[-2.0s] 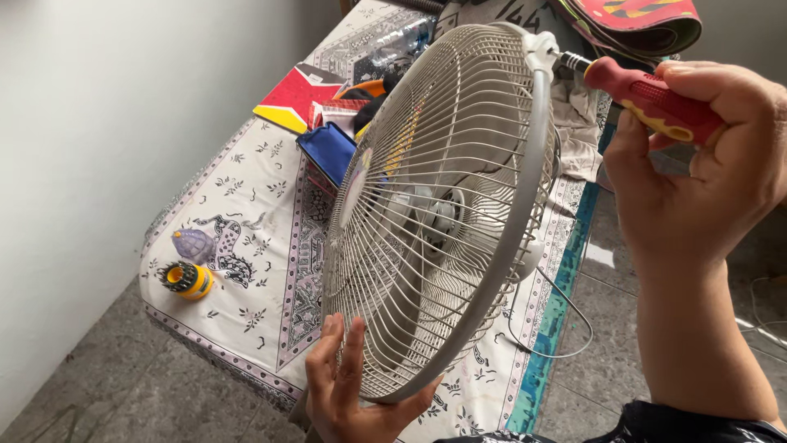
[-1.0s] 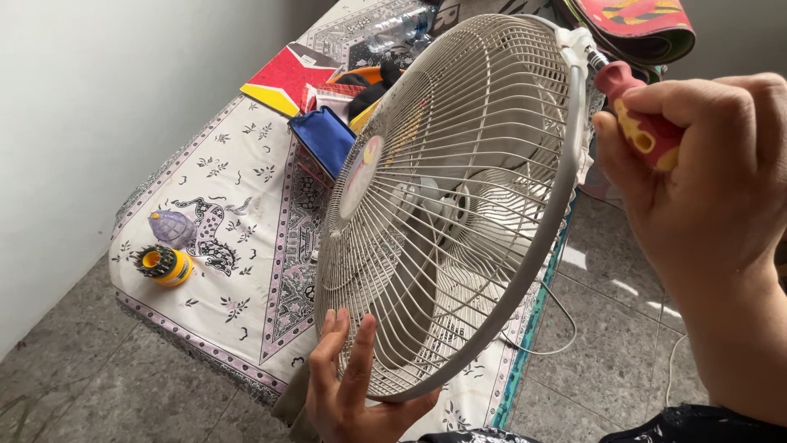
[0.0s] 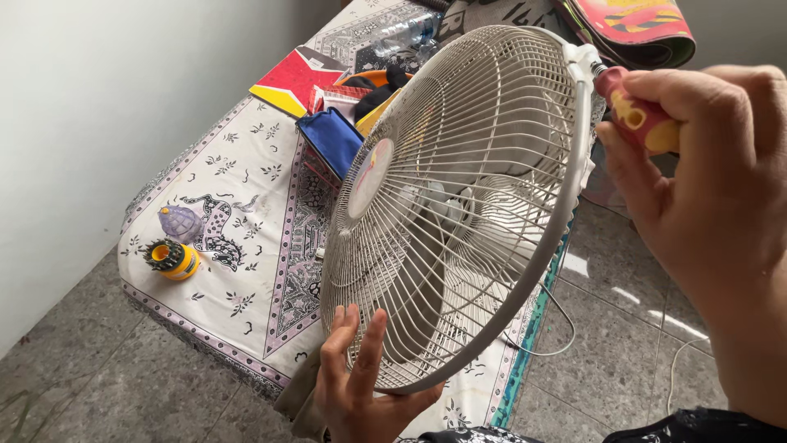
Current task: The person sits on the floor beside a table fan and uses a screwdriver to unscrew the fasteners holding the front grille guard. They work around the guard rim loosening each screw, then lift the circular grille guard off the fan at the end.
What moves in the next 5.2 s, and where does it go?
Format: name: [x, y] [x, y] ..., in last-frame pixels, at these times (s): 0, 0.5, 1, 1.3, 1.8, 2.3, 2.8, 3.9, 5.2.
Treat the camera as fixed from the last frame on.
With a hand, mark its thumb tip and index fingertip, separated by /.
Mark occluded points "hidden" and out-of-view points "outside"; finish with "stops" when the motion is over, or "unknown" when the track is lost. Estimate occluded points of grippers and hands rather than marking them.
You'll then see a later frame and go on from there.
red and yellow screwdriver: [626, 103] [639, 111] [634, 129] [670, 162] [651, 157] [651, 147] [651, 167] [671, 186] [664, 198]
white table fan with wire grille: [453, 209] [451, 209] [454, 211] [472, 219] [469, 214] [472, 216] [472, 216] [477, 226] [477, 228]
left hand: [448, 382]/[379, 314] [448, 367]/[380, 309] [453, 369]/[393, 320] [475, 376]/[418, 331] [466, 378]/[410, 331] [471, 385]/[416, 335] [473, 386]/[418, 335] [479, 391]/[426, 348] [476, 390]/[429, 349]
right hand: [605, 123]/[647, 98] [597, 143]/[697, 124] [609, 159]/[652, 136] [649, 175]/[694, 166] [629, 175]/[675, 172] [626, 195]/[658, 182] [638, 166]/[669, 174] [657, 207]/[696, 187] [646, 215]/[693, 206]

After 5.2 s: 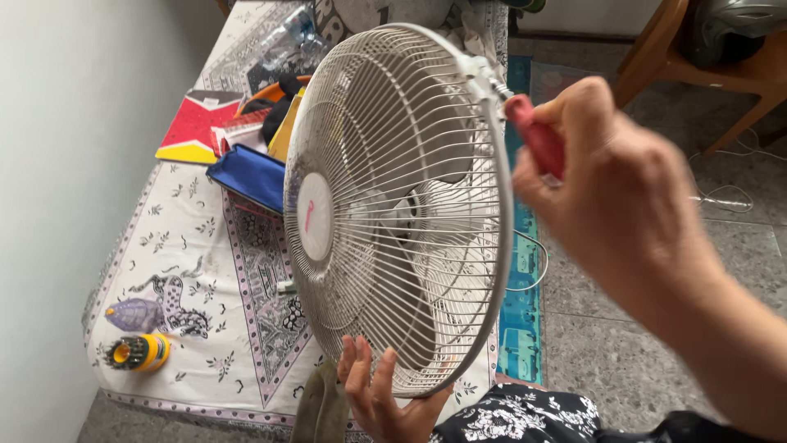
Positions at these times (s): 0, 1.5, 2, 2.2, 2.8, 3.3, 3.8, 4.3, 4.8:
red and yellow screwdriver: [528, 124] [541, 127] [543, 129] [534, 127] [535, 121] [544, 145] [538, 138] [557, 148] [549, 134]
left hand: [457, 366]/[389, 350] [459, 365]/[397, 354] [459, 368]/[397, 356] [459, 369]/[397, 357] [458, 370]/[396, 356] [456, 368]/[397, 357] [460, 369]/[398, 359] [460, 368]/[401, 358] [467, 367]/[407, 360]
right hand: [518, 149]/[556, 122] [534, 143]/[587, 156] [542, 150]/[589, 143] [525, 144]/[567, 146] [536, 131]/[544, 153] [531, 173]/[554, 152] [545, 131]/[539, 169] [547, 164]/[573, 140] [550, 143]/[561, 159]

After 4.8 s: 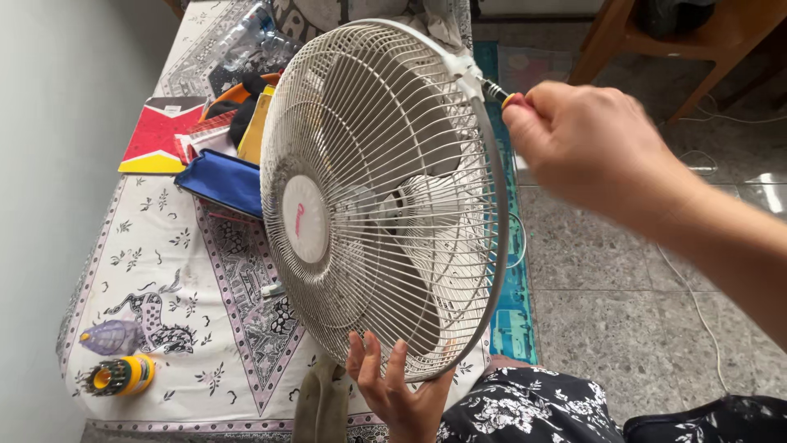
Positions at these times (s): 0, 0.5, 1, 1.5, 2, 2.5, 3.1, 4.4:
red and yellow screwdriver: [514, 103] [524, 118] [519, 112] [516, 132] [518, 142] [531, 159] [533, 153] [529, 169]
white table fan with wire grille: [384, 203] [387, 206] [386, 205] [383, 206] [434, 212] [412, 213] [413, 215] [424, 207]
left hand: [458, 346]/[398, 345] [457, 347]/[402, 347] [459, 348]/[402, 346] [453, 352]/[400, 346] [470, 155]/[459, 108] [486, 103]/[455, 101] [491, 111]/[480, 110] [489, 124]/[477, 123]
right hand: [515, 111]/[528, 128] [523, 138]/[547, 121] [520, 120]/[520, 125] [521, 118]/[511, 150] [525, 136]/[511, 172] [529, 177]/[539, 157] [527, 162]/[534, 161] [526, 169]/[516, 174]

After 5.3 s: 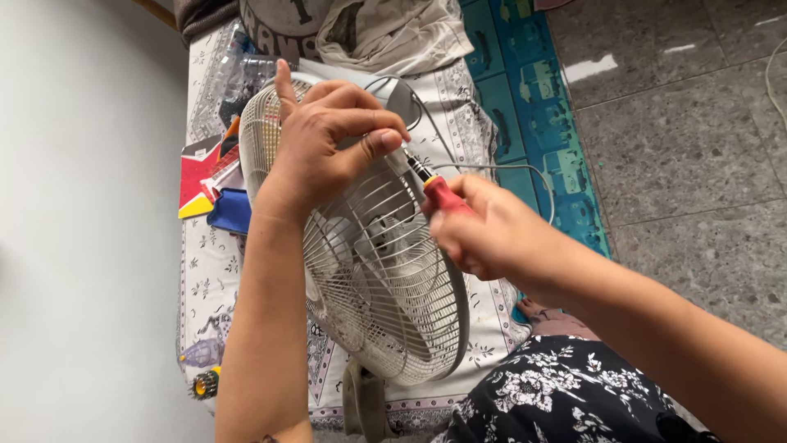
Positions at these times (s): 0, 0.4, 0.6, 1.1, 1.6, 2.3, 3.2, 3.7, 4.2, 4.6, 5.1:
red and yellow screwdriver: [443, 196] [448, 183] [445, 178] [457, 194] [450, 181] [462, 180] [465, 182] [452, 180] [459, 189] [448, 186] [451, 186]
right hand: [437, 212]/[430, 210] [443, 192]/[456, 185] [446, 177]/[441, 214] [453, 175]/[444, 208] [439, 187]/[453, 184] [452, 195]/[470, 183] [456, 193]/[467, 174] [457, 177]/[453, 199] [447, 204]/[459, 181] [450, 184]/[446, 204] [459, 189]/[447, 203]

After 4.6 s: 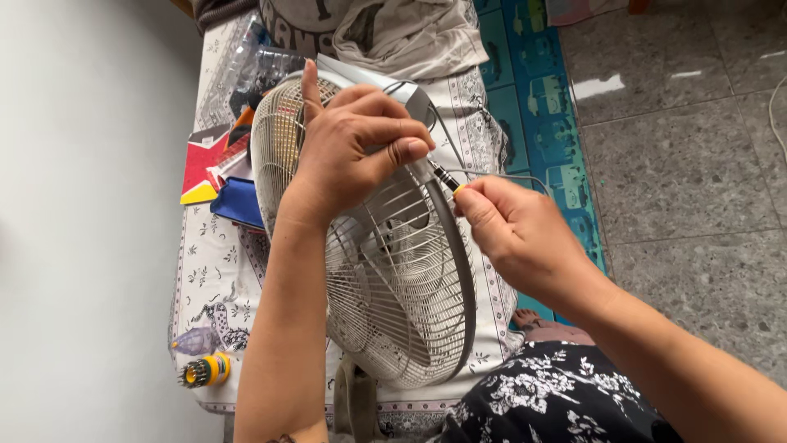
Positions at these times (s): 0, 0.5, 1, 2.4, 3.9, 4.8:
red and yellow screwdriver: [462, 194] [464, 194] [466, 200] [467, 204] [466, 208] [458, 218]
left hand: [428, 149]/[427, 144] [428, 150]/[427, 146] [429, 150]/[427, 148] [432, 151]/[430, 148] [430, 155]/[428, 149] [421, 160]/[421, 161]
right hand: [464, 192]/[458, 211] [472, 198]/[458, 210] [454, 211]/[471, 194] [462, 213]/[470, 201] [474, 201]/[470, 234] [465, 225]/[446, 231]

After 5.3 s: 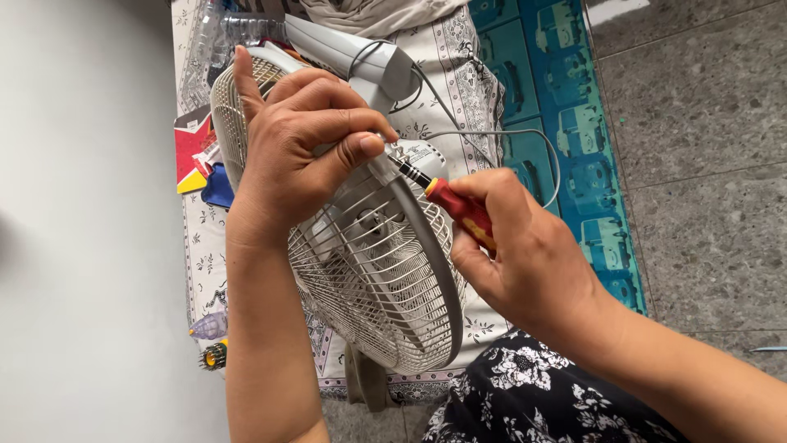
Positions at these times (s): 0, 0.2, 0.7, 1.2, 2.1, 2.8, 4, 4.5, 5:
red and yellow screwdriver: [453, 203] [440, 192] [452, 201] [451, 199] [456, 197] [444, 198] [449, 196] [455, 206] [454, 201]
left hand: [388, 138]/[389, 135] [388, 135]/[391, 134] [391, 135]/[392, 137] [393, 137]/[393, 134] [393, 143]/[393, 139] [397, 148]/[394, 137] stops
right hand: [455, 233]/[466, 182] [457, 226]/[454, 190] [453, 226]/[459, 182] [450, 225]/[460, 183] [459, 188]/[443, 212] [442, 213]/[442, 199] [440, 209]/[449, 197] [453, 185]/[434, 227] [453, 223]/[467, 195]

